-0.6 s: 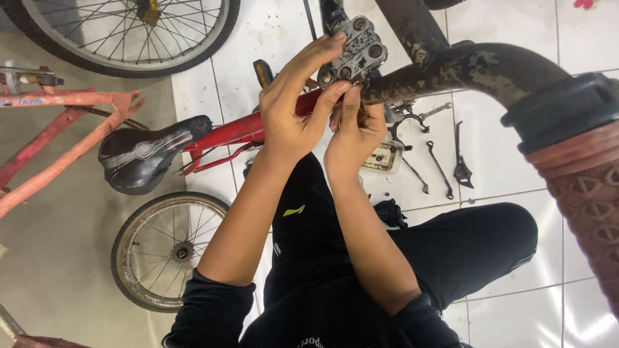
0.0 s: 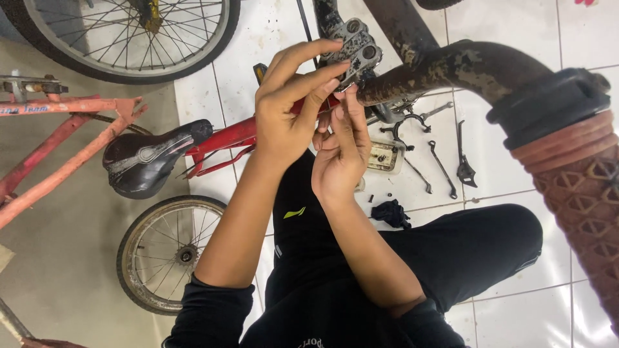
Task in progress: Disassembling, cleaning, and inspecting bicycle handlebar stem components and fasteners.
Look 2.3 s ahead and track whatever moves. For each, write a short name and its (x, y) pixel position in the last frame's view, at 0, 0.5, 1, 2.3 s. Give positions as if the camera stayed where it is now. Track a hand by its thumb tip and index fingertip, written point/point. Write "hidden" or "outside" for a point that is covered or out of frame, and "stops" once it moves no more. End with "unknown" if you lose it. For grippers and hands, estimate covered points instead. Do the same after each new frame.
left hand: (337, 82)/(349, 70) (335, 80)/(346, 67) (337, 83)/(337, 74) (342, 93)/(349, 83)
right hand: (341, 117)/(347, 88) (339, 118)/(345, 89) (341, 121)/(344, 92) (343, 130)/(348, 100)

